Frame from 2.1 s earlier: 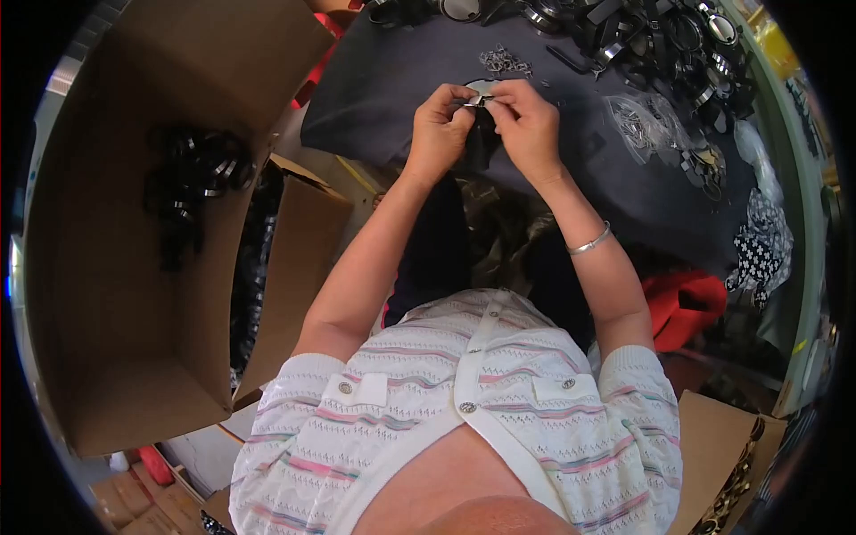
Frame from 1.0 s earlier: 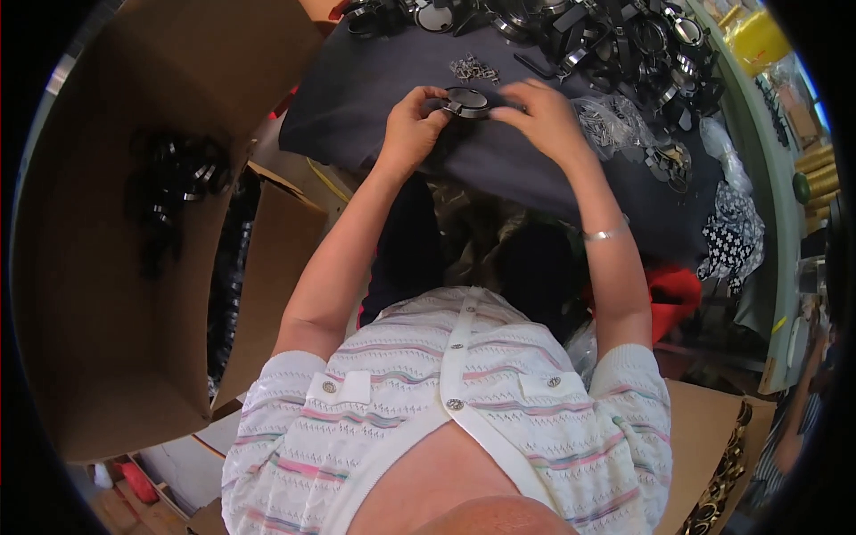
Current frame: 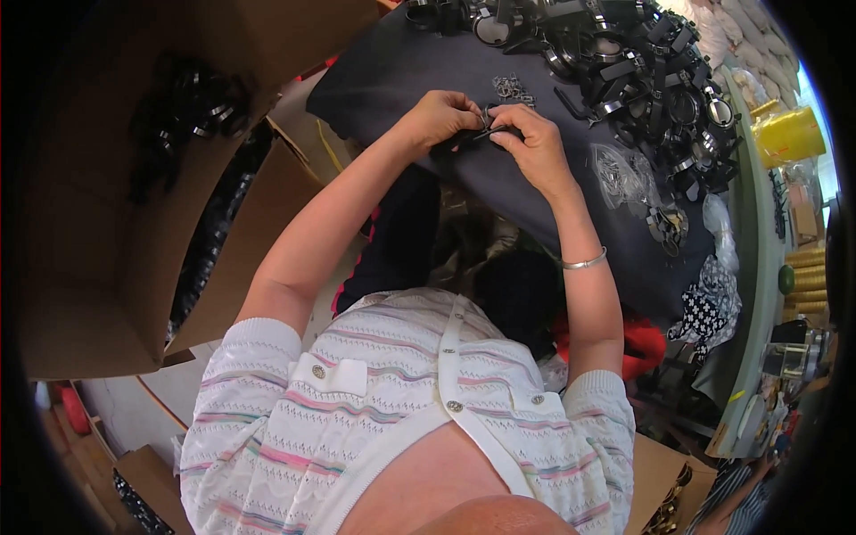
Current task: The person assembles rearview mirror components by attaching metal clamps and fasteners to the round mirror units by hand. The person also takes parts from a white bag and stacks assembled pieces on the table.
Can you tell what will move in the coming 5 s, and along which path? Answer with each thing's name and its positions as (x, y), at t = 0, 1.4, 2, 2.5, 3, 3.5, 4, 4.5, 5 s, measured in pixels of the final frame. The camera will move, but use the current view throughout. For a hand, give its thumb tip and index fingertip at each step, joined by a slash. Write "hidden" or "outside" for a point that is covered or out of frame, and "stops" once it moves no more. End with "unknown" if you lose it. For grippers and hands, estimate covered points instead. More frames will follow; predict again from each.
round black and chrome mirror clamp: (484, 123) (498, 124) (485, 120) (493, 136) (500, 127) (494, 134) (468, 84) (501, 134) (507, 137)
small flat black tool: (503, 130) (550, 157) (499, 116) (480, 119) (536, 134) (590, 203) (585, 196) (527, 136) (499, 114)
left hand: (484, 121)/(481, 118) (478, 124)/(462, 121) (471, 129)/(471, 117) (471, 139)/(463, 131) (477, 126)/(467, 118) (468, 127)/(459, 126) (430, 73)/(428, 96) (473, 118)/(476, 120) (470, 110)/(481, 118)
right hand: (495, 134)/(497, 121) (541, 156)/(550, 155) (487, 124)/(492, 113) (481, 127)/(487, 118) (529, 134)/(538, 138) (581, 194)/(590, 198) (584, 196)/(594, 199) (537, 141)/(543, 137) (499, 119)/(504, 115)

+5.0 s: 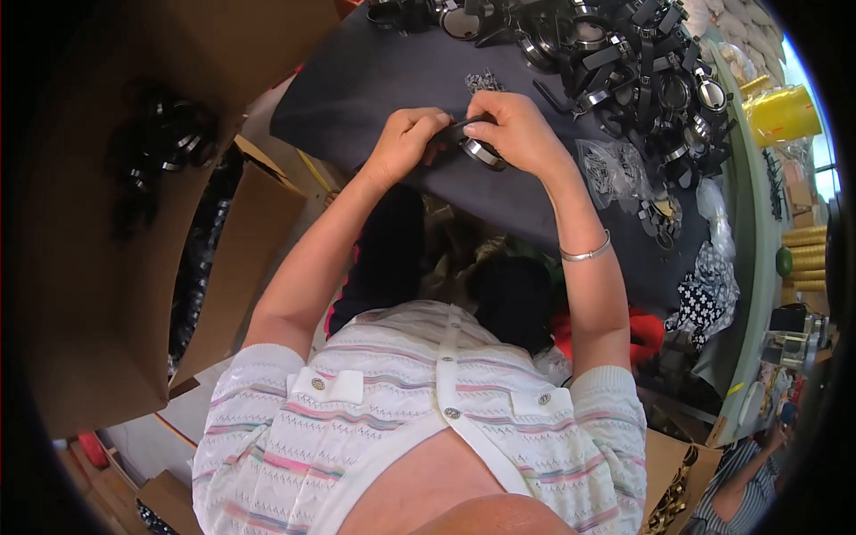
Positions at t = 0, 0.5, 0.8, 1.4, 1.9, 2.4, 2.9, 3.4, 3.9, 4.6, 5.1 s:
round black and chrome mirror clamp: (481, 147) (472, 153) (464, 148) outside hidden hidden hidden hidden hidden hidden hidden
small flat black tool: (471, 123) (436, 122) (461, 114) (587, 203) (597, 209) (589, 226) hidden hidden hidden hidden hidden
left hand: (439, 121)/(452, 128) (431, 139)/(431, 138) (435, 142)/(430, 139) outside (599, 36)/(595, 2) (463, 139)/(462, 134) (595, 231)/(617, 208) (592, 338)/(614, 336) unknown
right hand: (471, 128)/(477, 123) (440, 135)/(444, 121) (455, 122)/(465, 117) (585, 206)/(593, 212) (585, 207)/(592, 212) (585, 220)/(597, 227) (514, 283)/(522, 279) (539, 295)/(542, 279) (508, 284)/(509, 269) (490, 297)/(491, 284) (484, 281)/(488, 270)

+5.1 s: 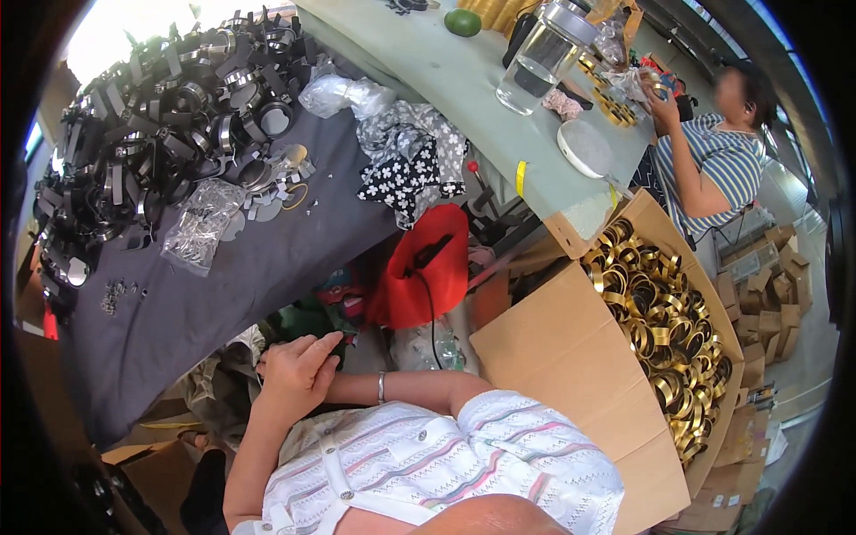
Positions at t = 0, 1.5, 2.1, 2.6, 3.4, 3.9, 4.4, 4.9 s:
round black and chrome mirror clamp: hidden hidden hidden hidden (106, 462) (120, 355) (130, 321) (137, 314)
small flat black tool: hidden hidden (175, 296) hidden hidden hidden hidden (193, 302)
left hand: (333, 363)/(337, 340) (293, 396)/(296, 377) (138, 480)/(130, 471) (115, 478)/(107, 478) (89, 465)/(99, 464) (105, 382)/(104, 361) (142, 341)/(126, 318) (142, 339)/(128, 315)
right hand: (271, 375)/(264, 365) (289, 368)/(285, 358) (169, 302)/(168, 292) (172, 302)/(167, 290) (192, 291)/(184, 272) (175, 379)/(177, 367) (173, 324)/(172, 316) (275, 153)/(275, 148)

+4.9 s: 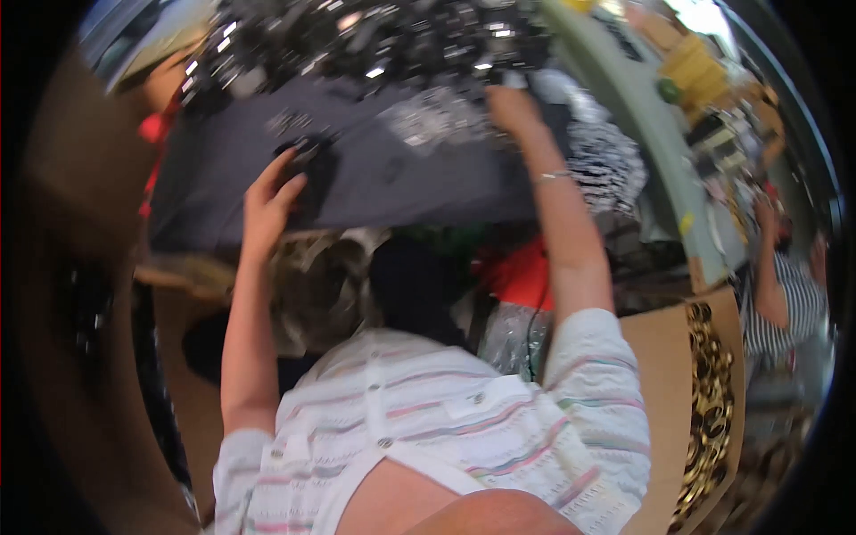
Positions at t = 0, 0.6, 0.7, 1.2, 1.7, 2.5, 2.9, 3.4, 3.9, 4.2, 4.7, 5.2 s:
round black and chrome mirror clamp: (309, 152) (299, 150) (299, 150) (296, 156) (298, 162) (289, 168) (285, 170) (290, 158) (297, 163) (302, 164) (292, 165) (285, 163)
thin metal pin tool: hidden hidden (479, 111) (503, 106) (342, 121) (294, 159) (292, 174) hidden hidden hidden (296, 171) (373, 146)
left hand: (301, 176)/(294, 149) (285, 181)/(280, 152) (285, 181)/(280, 151) (292, 181)/(287, 155) (308, 185)/(283, 152) (309, 184)/(283, 149) (298, 180)/(295, 166) (286, 172)/(286, 163) (300, 177)/(300, 167) (289, 178)/(292, 165) stops
right hand: (491, 103)/(489, 100) (483, 120)/(484, 109) (489, 119)/(485, 110) (518, 111)/(516, 108) (372, 119)/(371, 114) (301, 163)/(299, 159) (301, 173)/(296, 171) (332, 134)/(328, 133) (347, 132)/(343, 130) (330, 149)/(330, 149) (303, 172)/(302, 168) (295, 174)/(292, 171)

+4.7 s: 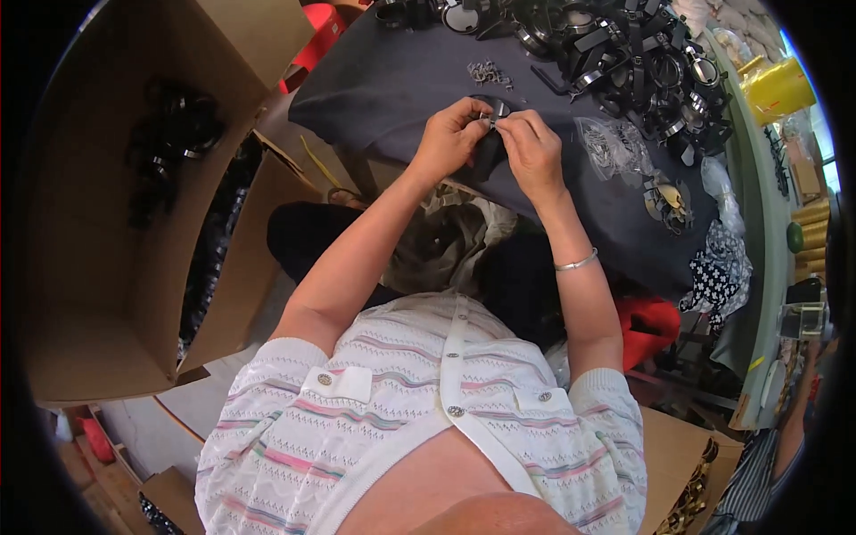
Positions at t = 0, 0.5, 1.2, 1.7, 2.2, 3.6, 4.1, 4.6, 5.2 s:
thin metal pin tool: (496, 122) (570, 143) (638, 172) hidden hidden hidden hidden hidden hidden
left hand: (485, 123)/(489, 113) (479, 123)/(484, 114) (474, 118)/(478, 111) (478, 118)/(483, 110) (464, 114)/(473, 106) (478, 115)/(484, 108) (483, 106)/(489, 100) (481, 116)/(487, 110) (474, 117)/(481, 109)
right hand: (501, 127)/(505, 123) (492, 124)/(492, 119) (641, 190)/(641, 186) (584, 142)/(578, 133) (560, 137)/(567, 134) (502, 118)/(501, 113) (502, 105)/(506, 97) (504, 118)/(507, 111) (495, 116)/(501, 102)

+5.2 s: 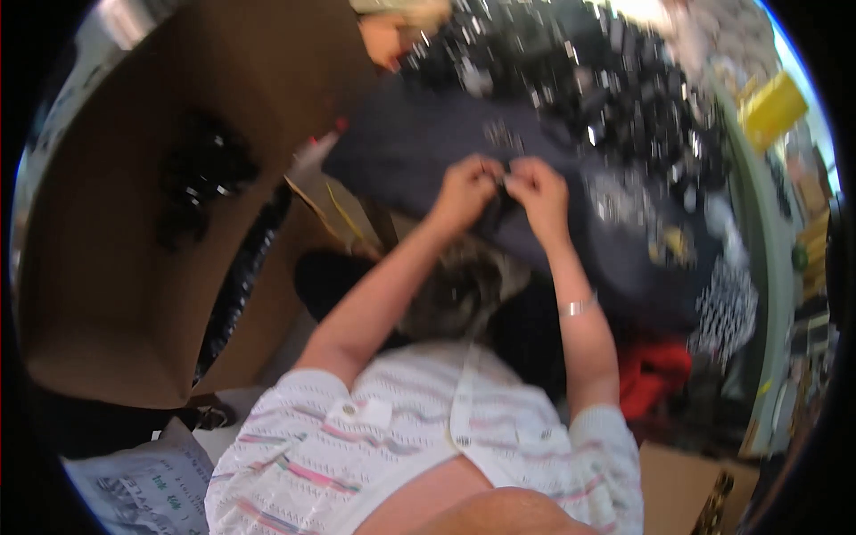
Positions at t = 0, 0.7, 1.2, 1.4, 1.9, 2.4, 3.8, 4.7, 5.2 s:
round black and chrome mirror clamp: (500, 182) (493, 173) (516, 164) (482, 204) (434, 216) hidden hidden (407, 232) (508, 176)
white woven sack of parts: (140, 492) (140, 492) (140, 492) (140, 492) (140, 492) (197, 433) (210, 441) (182, 416) (181, 398)
left hand: (492, 184)/(498, 177) (486, 183)/(481, 179) (504, 180)/(502, 175) (427, 231)/(427, 227) outside (137, 530)/(166, 533) outside (140, 481)/(165, 475) (492, 181)/(491, 181)
right hand: (510, 183)/(516, 170) (502, 188)/(507, 174) (525, 171)/(527, 163) (523, 168)/(527, 161) (492, 158)/(475, 128) (230, 411)/(181, 417) (286, 422)/(253, 430) (258, 425)/(227, 427) (381, 251)/(385, 235)

